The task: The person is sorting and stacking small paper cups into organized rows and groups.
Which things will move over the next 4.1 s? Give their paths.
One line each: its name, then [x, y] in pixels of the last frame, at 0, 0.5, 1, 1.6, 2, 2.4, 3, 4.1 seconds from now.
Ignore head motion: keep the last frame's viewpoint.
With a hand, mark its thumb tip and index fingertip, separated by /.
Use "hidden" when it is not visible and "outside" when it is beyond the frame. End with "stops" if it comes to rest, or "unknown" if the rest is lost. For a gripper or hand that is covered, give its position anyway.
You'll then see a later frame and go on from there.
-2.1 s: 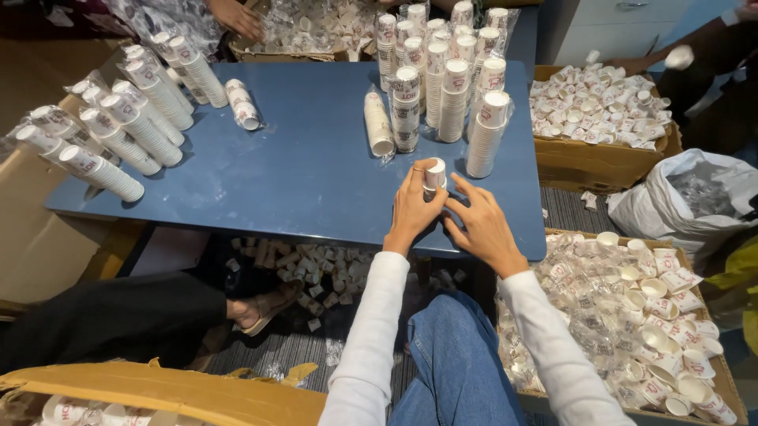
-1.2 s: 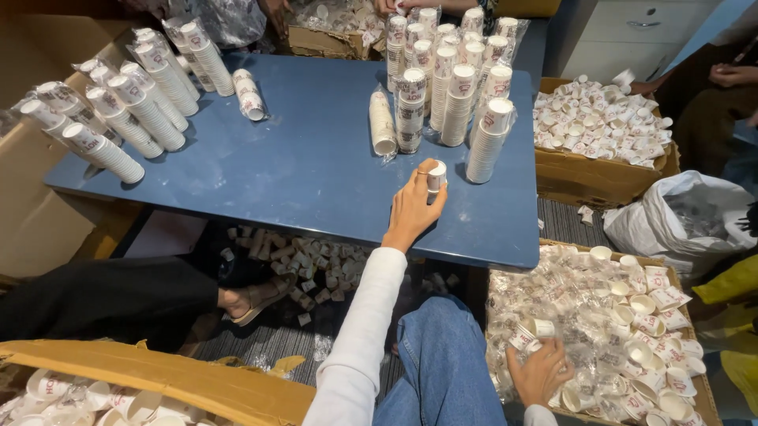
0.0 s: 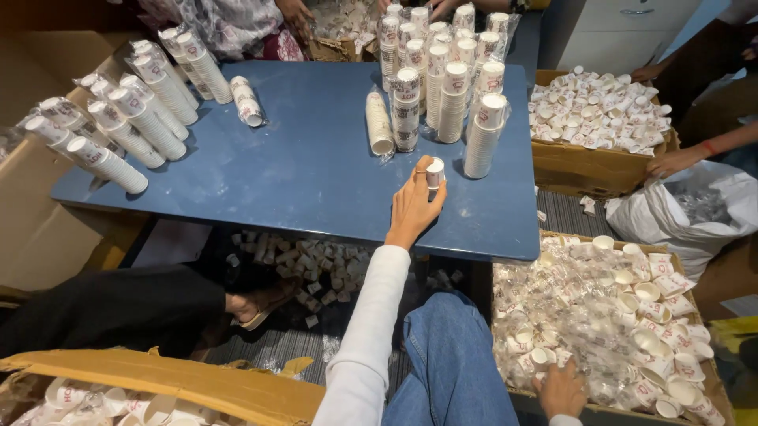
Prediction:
short stack of paper cups: [435, 175] [430, 174] [434, 187] [431, 187] [429, 187] stops
white paper cup: hidden hidden [467, 170] [428, 179] [382, 174] [407, 170] hidden hidden
white paper cup: hidden hidden [482, 161] [438, 176] [447, 147] [428, 180] hidden hidden
left hand: [443, 184]/[430, 159] [440, 183]/[420, 158] [452, 196]/[421, 165] [438, 194]/[418, 169] [405, 181]/[376, 169] [416, 183]/[393, 162] [435, 195]/[415, 182] [441, 195]/[419, 182]
right hand: [532, 377]/[548, 365] [556, 316]/[567, 318] [486, 154]/[479, 154] [422, 186]/[438, 160] [442, 148]/[464, 128] [417, 192]/[431, 174] [509, 208]/[522, 191] [626, 365]/[673, 340]

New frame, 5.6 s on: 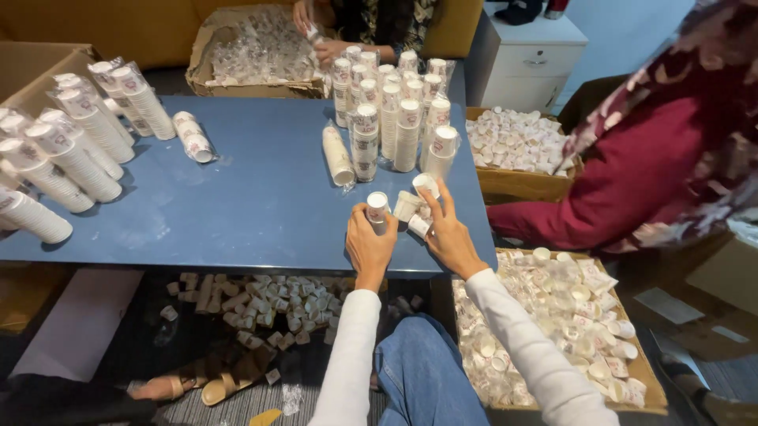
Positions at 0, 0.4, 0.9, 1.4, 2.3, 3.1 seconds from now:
short stack of paper cups: [377, 211] [374, 210] [400, 225] [398, 226] [408, 230] [408, 230]
white paper cup: [420, 225] [424, 218] [435, 215] [404, 213] hidden hidden
white paper cup: [426, 186] [403, 178] stops
left hand: [391, 214]/[371, 205] [386, 217]/[364, 204] [405, 229]/[392, 217] [412, 235]/[397, 218] [320, 179]/[334, 188] [571, 343]/[532, 318]
right hand: [426, 231]/[424, 187] [433, 219]/[432, 207] [440, 216]/[442, 191] [401, 230]/[393, 204] [428, 206]/[431, 200] [438, 213]/[441, 205]

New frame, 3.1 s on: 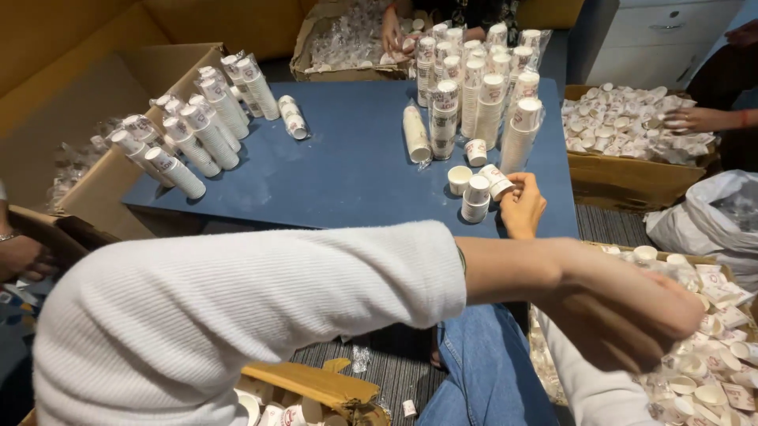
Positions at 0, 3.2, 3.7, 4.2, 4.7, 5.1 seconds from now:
short stack of paper cups: [476, 199] [476, 199] [476, 199] [455, 183] [454, 182] [457, 175]
white paper cup: [495, 181] [507, 183] [474, 175] [460, 173] [464, 174] [461, 167]
left hand: [637, 316]/[592, 284] [576, 414]/[601, 394] [425, 159]/[418, 157] [441, 191]/[444, 164] [448, 193]/[442, 165] [452, 195]/[448, 167]
right hand: [507, 187]/[511, 179] [494, 176]/[512, 170] [461, 183]/[484, 163] [460, 193]/[472, 186] [466, 187]/[474, 178] [461, 187]/[466, 161]

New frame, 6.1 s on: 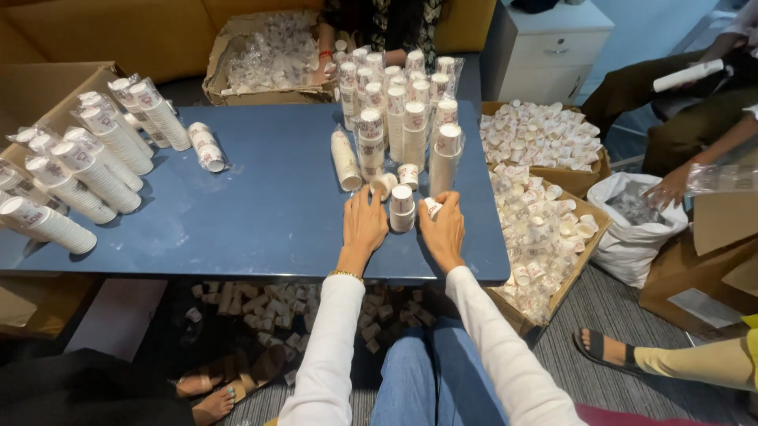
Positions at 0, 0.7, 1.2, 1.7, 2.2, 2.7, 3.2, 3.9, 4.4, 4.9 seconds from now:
short stack of paper cups: [402, 208] [402, 208] [402, 208] [402, 208] [402, 208] [401, 214] [403, 214] [403, 214] [402, 206] [416, 205]
white paper cup: [407, 175] [417, 177] [423, 179] [424, 173] hidden hidden hidden [434, 181] hidden hidden
white paper cup: [431, 207] [422, 179] hidden hidden hidden hidden hidden hidden hidden hidden
left hand: [382, 209]/[381, 186] [389, 211]/[394, 186] [384, 200]/[370, 181] [383, 197]/[366, 181] [381, 196]/[363, 182] [380, 197]/[362, 182] [389, 206]/[374, 184] [384, 206]/[370, 189] [391, 217]/[383, 190] [387, 203]/[371, 181]
right hand: [422, 201]/[440, 197] [430, 176]/[435, 173] [433, 183]/[423, 163] [421, 195]/[413, 167] [424, 179]/[418, 160] [392, 205]/[400, 193] [418, 175]/[391, 177] [425, 194]/[432, 171] [383, 235]/[386, 202] [397, 221]/[423, 207]

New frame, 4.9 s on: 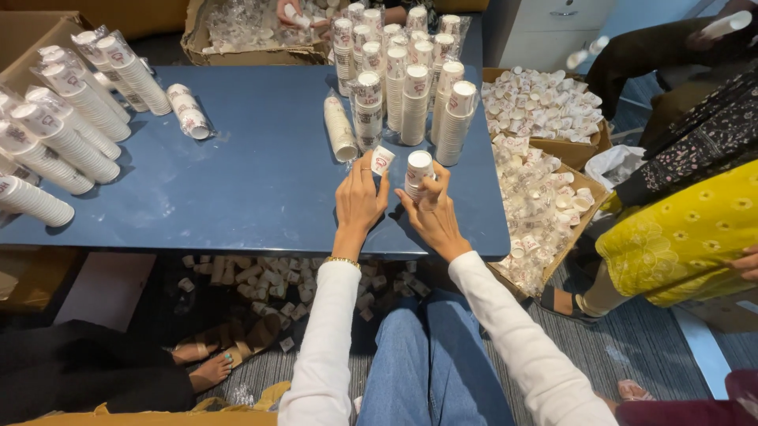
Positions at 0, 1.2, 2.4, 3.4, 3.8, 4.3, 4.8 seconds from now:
short stack of paper cups: [417, 175] [417, 187] [410, 191] [415, 194] [419, 188] [431, 194] [431, 194]
white paper cup: hidden hidden hidden hidden [553, 239] [440, 174] [456, 164]
left hand: [386, 173]/[369, 149] [423, 197]/[407, 179] [430, 208]/[407, 190] [433, 210]/[408, 191] [435, 206]/[412, 186] [398, 178]/[398, 172] [395, 183]/[396, 182]
right hand: [397, 192]/[425, 178] [416, 219]/[435, 186] [540, 230]/[545, 224] [505, 255]/[523, 248] [560, 240]/[548, 238] [439, 176]/[436, 167] [462, 167]/[463, 161]

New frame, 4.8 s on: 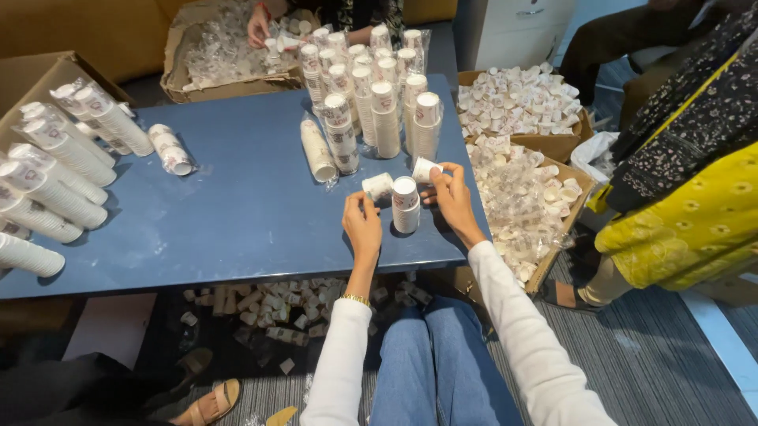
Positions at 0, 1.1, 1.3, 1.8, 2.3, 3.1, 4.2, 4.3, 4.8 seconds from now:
white paper cup: [426, 170] [400, 177] [394, 180] [413, 168] [422, 186] [413, 182] hidden hidden hidden
white paper cup: [378, 186] [370, 188] [372, 189] [363, 189] [359, 189] [379, 182] [369, 181] [372, 182] [377, 189]
white paper cup: hidden hidden hidden [383, 182] [383, 182] hidden [396, 180] [397, 176] [441, 161]
left hand: [370, 195]/[371, 194] [369, 199]/[376, 191] [380, 198]/[381, 185] [377, 192]/[374, 191] [372, 194]/[369, 193] [399, 203]/[392, 184] [388, 195]/[380, 183] [390, 196]/[384, 185] [389, 207]/[391, 182]
right hand: [432, 172]/[433, 166] [410, 178]/[411, 164] [407, 183]/[406, 172] [417, 170]/[418, 167] [431, 189]/[430, 171] [397, 198]/[417, 168] [426, 185]/[409, 166] [430, 182]/[412, 163] [429, 185]/[445, 159]

